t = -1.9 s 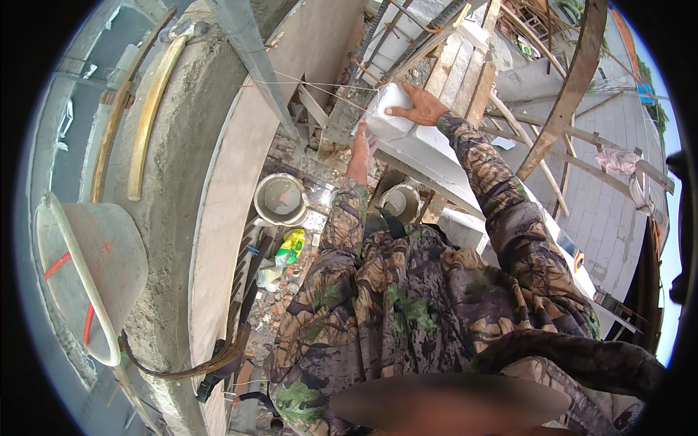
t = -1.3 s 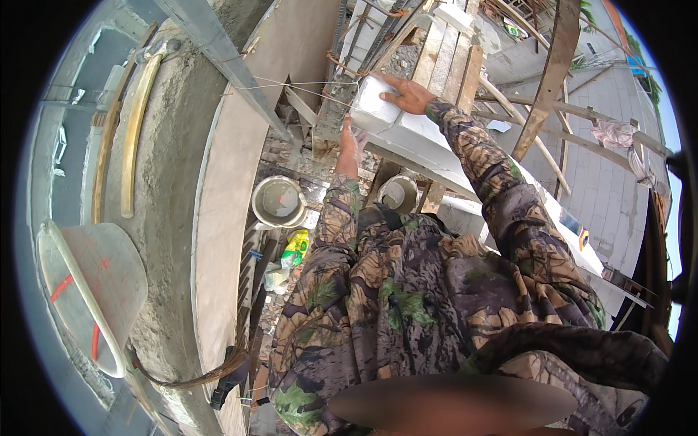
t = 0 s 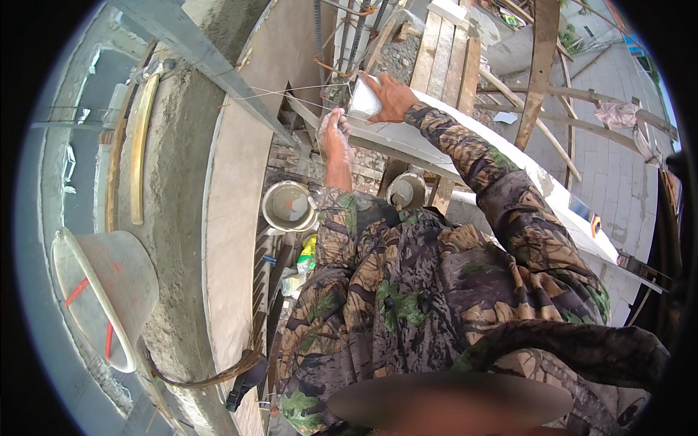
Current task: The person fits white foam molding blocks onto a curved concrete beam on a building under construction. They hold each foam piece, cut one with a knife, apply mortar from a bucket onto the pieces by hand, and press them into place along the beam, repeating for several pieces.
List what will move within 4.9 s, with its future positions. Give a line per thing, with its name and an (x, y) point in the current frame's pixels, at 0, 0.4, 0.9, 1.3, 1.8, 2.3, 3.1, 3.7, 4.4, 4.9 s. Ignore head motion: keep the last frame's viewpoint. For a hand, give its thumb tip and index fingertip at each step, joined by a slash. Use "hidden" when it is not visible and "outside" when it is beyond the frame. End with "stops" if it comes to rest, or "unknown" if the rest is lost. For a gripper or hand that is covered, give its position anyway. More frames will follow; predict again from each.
small white block: (365, 99) (369, 90) (398, 73) (426, 117) (365, 207) (326, 235) (320, 230) (321, 221) (322, 216) (308, 215)
left hand: (335, 110)/(339, 111) (335, 111)/(340, 111) (337, 106)/(341, 107) (337, 126)/(344, 119) (367, 235)/(343, 181) (327, 244)/(306, 217) (320, 234)/(303, 213) (321, 223)/(308, 205) (322, 217)/(311, 201) (302, 223)/(296, 206)
right hand: (369, 120)/(363, 73) (373, 105)/(377, 57) (410, 88)/(425, 32) (454, 142)/(460, 65) (373, 200)/(356, 152) (383, 143)/(377, 146) (369, 150)/(368, 147) (389, 149)/(386, 148) (397, 148)/(391, 148) (400, 153)/(393, 153)

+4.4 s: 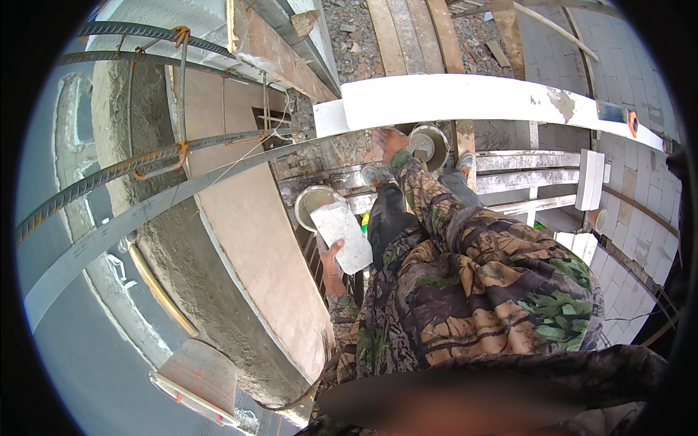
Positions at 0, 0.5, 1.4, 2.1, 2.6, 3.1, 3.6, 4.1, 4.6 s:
small white block: (341, 237) (326, 249) outside (305, 425) (293, 430) hidden hidden hidden hidden
left hand: (341, 242)/(327, 223) (322, 262)/(313, 242) outside outside/(302, 433) outside (358, 177)/(346, 162) (399, 85)/(358, 81) (402, 83)/(353, 88) (403, 82)/(353, 89)
right hand: (388, 126)/(384, 125) (394, 128)/(388, 128) (393, 127)/(386, 112) (392, 112)/(393, 110) (395, 116)/(389, 117) (387, 120)/(377, 123) (368, 127)/(364, 127) (373, 131)/(371, 133) (376, 128)/(371, 130)

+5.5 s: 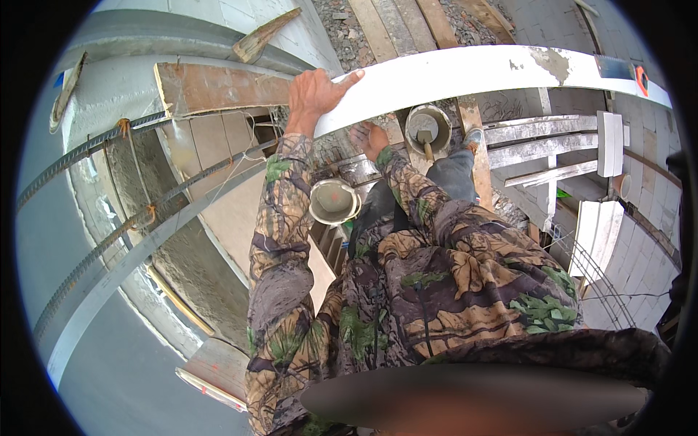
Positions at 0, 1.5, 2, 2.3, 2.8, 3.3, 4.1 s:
left hand: (363, 78)/(321, 91) (364, 78)/(323, 90) (361, 71)/(329, 79) (356, 68)/(328, 73) (340, 60)/(315, 60) (337, 62)/(313, 64) (366, 233)/(368, 236)
right hand: (365, 121)/(360, 123) (371, 116)/(362, 122) (362, 76)/(363, 83) (370, 43)/(374, 53) (536, 76)/(540, 73) (531, 69)/(538, 71) (380, 178)/(376, 162)

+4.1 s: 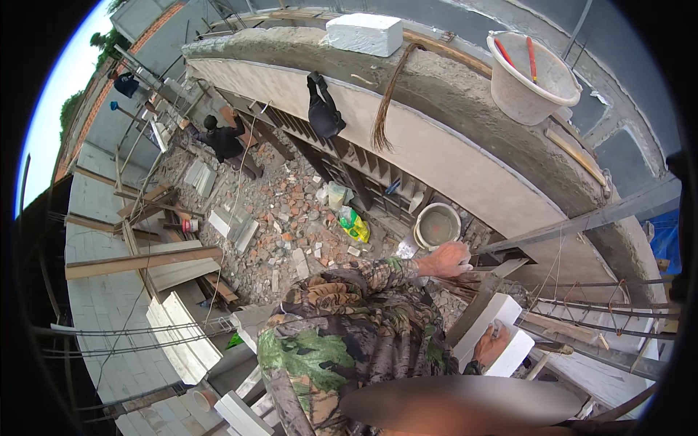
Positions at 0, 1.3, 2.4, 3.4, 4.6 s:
small white block: (365, 34) (365, 34) (365, 34) (364, 38) (327, 164)
left hand: (470, 268)/(463, 263) (431, 153)/(426, 166) (423, 285)/(417, 286) (375, 37)/(410, 24) (327, 183)/(311, 130)
right hand: (494, 321)/(497, 325) (475, 304)/(479, 304) (402, 344)/(403, 348) (444, 316)/(441, 317) (441, 301)/(443, 301)

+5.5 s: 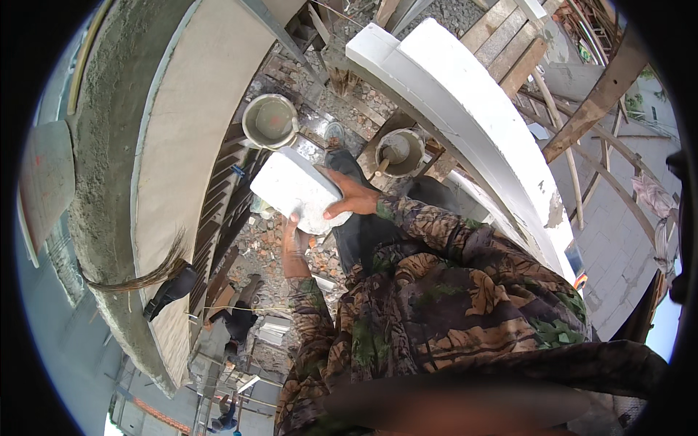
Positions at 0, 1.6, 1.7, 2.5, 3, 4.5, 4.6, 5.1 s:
small white block: (299, 191) (337, 154) (337, 154) (348, 145) (377, 149) (379, 148) (377, 147) (369, 144)
wooden-handled trowel: (386, 161) (406, 171) (406, 170) (426, 175) (408, 158) (403, 158) (404, 161) (412, 162)
left hand: (292, 212)/(289, 191) (333, 156)/(328, 154) (332, 155)/(331, 154) (354, 162)/(327, 139) (374, 169)/(360, 138) (377, 166)/(362, 138) (376, 165)/(361, 138) (375, 158)/(352, 138)
right hand: (325, 217)/(313, 165) (403, 176)/(410, 174) (404, 175)/(410, 173) (432, 185)/(435, 187) (420, 181)/(424, 170) (407, 181)/(412, 169) (408, 180)/(413, 168) (409, 188)/(416, 177)

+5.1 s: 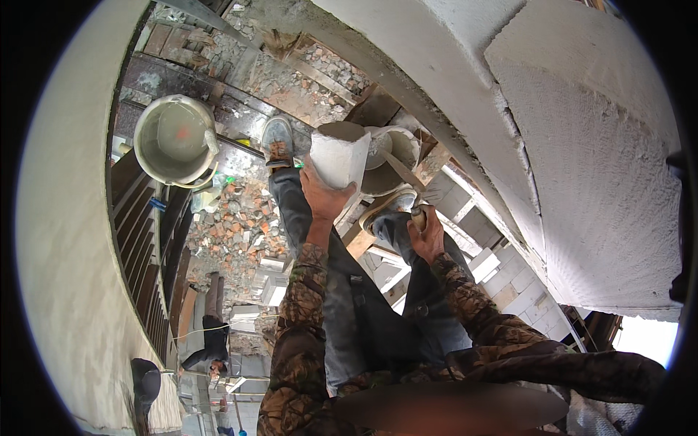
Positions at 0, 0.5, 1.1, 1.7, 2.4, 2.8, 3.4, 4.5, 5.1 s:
small white block: (339, 157) (321, 172) (306, 168) (314, 158) (333, 174) (326, 179) (314, 163) (347, 168) (346, 171)
wooden-handled trowel: (402, 173) (398, 170) (379, 172) (391, 165) (384, 165) (385, 161) (400, 155) (401, 181) (377, 167)
left hand: (351, 183)/(310, 152) (302, 184)/(313, 168) (290, 181)/(298, 166) (325, 163)/(290, 155) (315, 202)/(318, 182) (323, 205)/(323, 179) (328, 182)/(299, 155) (328, 177)/(341, 163) (321, 178)/(338, 164)
right hand: (408, 227)/(418, 209) (404, 207)/(410, 200) (384, 186)/(390, 186) (397, 190)/(405, 175) (373, 183)/(349, 177) (382, 175)/(374, 170) (401, 183)/(405, 169) (423, 223)/(427, 206) (414, 190)/(416, 184)

